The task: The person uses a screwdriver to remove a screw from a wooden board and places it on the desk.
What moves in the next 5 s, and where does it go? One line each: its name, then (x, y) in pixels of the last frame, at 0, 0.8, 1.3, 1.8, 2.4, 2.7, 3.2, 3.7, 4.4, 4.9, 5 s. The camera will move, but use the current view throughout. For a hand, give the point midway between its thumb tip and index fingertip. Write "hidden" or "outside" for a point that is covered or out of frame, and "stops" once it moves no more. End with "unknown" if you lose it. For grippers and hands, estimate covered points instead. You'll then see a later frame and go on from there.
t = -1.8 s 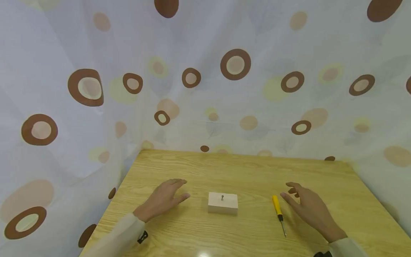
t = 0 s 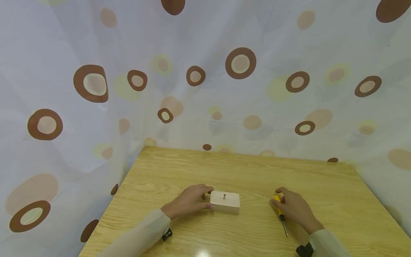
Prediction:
yellow-handled screwdriver: (281, 214) (281, 214) (278, 208) (274, 201) (267, 194) (262, 192) (255, 186) (244, 183) (233, 179) stops
right hand: (274, 193) (275, 195) (274, 188) (270, 180) (264, 174) (261, 172) (255, 168) (247, 165) (240, 162) (236, 163) (235, 163)

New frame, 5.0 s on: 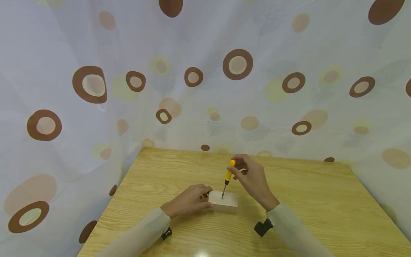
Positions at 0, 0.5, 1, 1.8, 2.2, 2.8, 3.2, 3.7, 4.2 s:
right hand: (233, 163) (227, 170) stops

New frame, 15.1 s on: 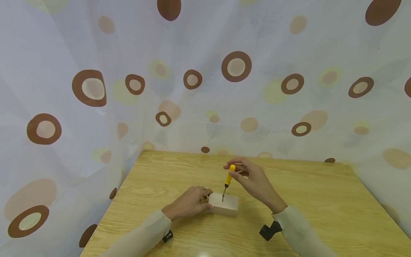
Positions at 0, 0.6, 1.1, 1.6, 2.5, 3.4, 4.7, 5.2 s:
yellow-handled screwdriver: (228, 181) (227, 183) (229, 181) (229, 181) (231, 182) (229, 181) (242, 184) (252, 187)
right hand: (232, 167) (230, 170) (232, 167) (232, 167) (233, 168) (235, 165) (246, 165) (252, 168)

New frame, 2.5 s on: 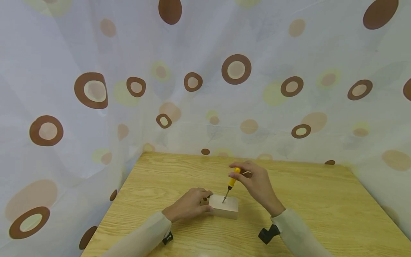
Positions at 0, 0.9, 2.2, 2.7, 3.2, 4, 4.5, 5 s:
yellow-handled screwdriver: (231, 184) (229, 182) (242, 185) (252, 189) (261, 196) (272, 203) (278, 206) (280, 209)
right hand: (233, 169) (235, 167) (246, 167) (252, 170) (259, 175) (270, 180) (275, 183) (276, 185)

